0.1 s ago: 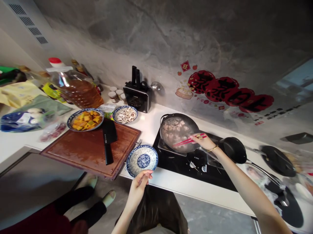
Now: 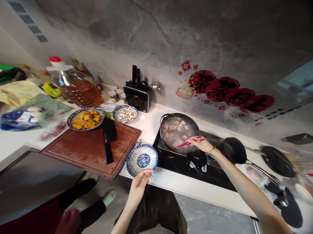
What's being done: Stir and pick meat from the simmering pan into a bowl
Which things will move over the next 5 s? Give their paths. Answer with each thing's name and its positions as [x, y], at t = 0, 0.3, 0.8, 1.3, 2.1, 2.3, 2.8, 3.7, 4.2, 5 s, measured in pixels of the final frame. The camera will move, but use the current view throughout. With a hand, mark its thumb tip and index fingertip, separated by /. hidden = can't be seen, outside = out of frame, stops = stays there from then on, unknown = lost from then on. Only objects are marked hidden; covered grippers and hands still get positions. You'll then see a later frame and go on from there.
pair of red chopsticks: [189, 142] [182, 131] [190, 126] [187, 141] [188, 130] [187, 129] [197, 126] [181, 127] [201, 137] [191, 138]
left hand: [150, 172]/[153, 172] [148, 175]/[151, 174] [144, 175]/[147, 175] [145, 174]/[150, 174] [146, 177]/[149, 176] [147, 176]/[150, 176] [145, 177]/[149, 176] [148, 175]/[151, 175] [147, 172]/[151, 173] [86, 161]/[80, 155]
right hand: [189, 140]/[187, 141] [182, 133]/[180, 132] [190, 122]/[189, 125] [186, 141]/[184, 141] [183, 128]/[183, 129] [185, 126]/[183, 127] [197, 122]/[196, 125] [179, 126]/[178, 128] [200, 133]/[199, 134] unknown

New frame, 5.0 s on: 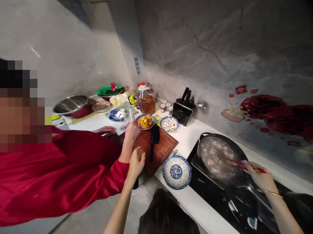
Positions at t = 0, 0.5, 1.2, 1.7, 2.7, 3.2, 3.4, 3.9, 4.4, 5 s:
pair of red chopsticks: [237, 167] [229, 164] [236, 157] [238, 176] [240, 157] [237, 159] [243, 176] [242, 210] [240, 208] [240, 180]
left hand: [143, 153]/[140, 147] [171, 176]/[173, 173] [185, 185]/[189, 185] [164, 162]/[165, 160] [176, 181]/[178, 176] [178, 184]/[180, 180] [179, 184]/[180, 180] [186, 186]/[188, 184] [183, 189]/[185, 186] [180, 188]/[182, 185]

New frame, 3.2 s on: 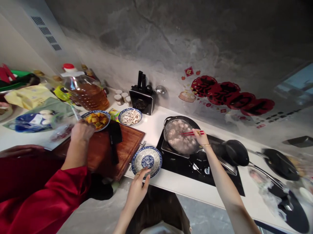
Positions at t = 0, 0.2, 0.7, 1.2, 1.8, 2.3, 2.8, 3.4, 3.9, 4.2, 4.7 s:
pair of red chopsticks: [194, 133] [198, 145] [200, 170] [198, 169] [197, 149] [202, 134] [188, 129] [199, 145] [210, 171] [205, 169] [202, 162]
left hand: [148, 176]/[151, 170] [149, 175]/[151, 170] [157, 174]/[159, 170] [154, 177]/[156, 173] [151, 177]/[153, 174] [146, 178]/[148, 175] [148, 177]/[150, 174] [147, 177]/[150, 174] [150, 177]/[152, 174] stops
right hand: [194, 129]/[191, 132] [199, 146]/[195, 145] [205, 174]/[199, 171] [203, 171]/[199, 167] [196, 147]/[194, 150] [202, 129]/[200, 132] [190, 124]/[187, 126] [200, 141]/[197, 143] [214, 169]/[211, 167] [208, 168]/[205, 165] [203, 160]/[200, 157]

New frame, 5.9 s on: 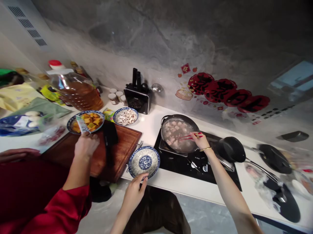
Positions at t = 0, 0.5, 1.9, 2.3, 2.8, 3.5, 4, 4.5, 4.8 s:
pair of red chopsticks: [190, 137] [213, 165] [185, 125] [198, 133] [187, 140] [204, 170] [200, 168] [197, 166] [193, 159]
right hand: [191, 133]/[190, 135] [215, 161]/[212, 160] [185, 122]/[183, 123] [197, 131]/[195, 133] [188, 137]/[186, 138] [209, 170]/[206, 169] [204, 168]/[201, 167] [202, 167]/[198, 165] [196, 159]/[192, 156]

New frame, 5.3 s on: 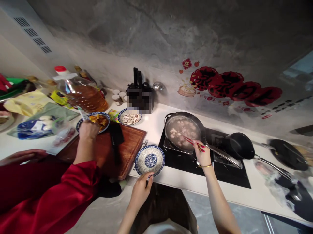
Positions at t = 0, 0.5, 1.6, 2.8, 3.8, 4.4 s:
pair of red chopsticks: [194, 144] [194, 146] [188, 127] [152, 160] [145, 157] [135, 138]
empty blue-and-white patterned bowl: [150, 161] [150, 161] [150, 161] [150, 161] [140, 151] [132, 139]
left hand: [152, 176]/[154, 173] [153, 176]/[156, 172] [145, 178]/[147, 175] [142, 171]/[144, 176] [134, 160]/[135, 163] [125, 146]/[126, 151]
right hand: [194, 143]/[191, 142] [196, 147]/[193, 145] [188, 124]/[186, 126] [152, 174]/[148, 164] [145, 169]/[142, 164] [129, 157]/[131, 142]

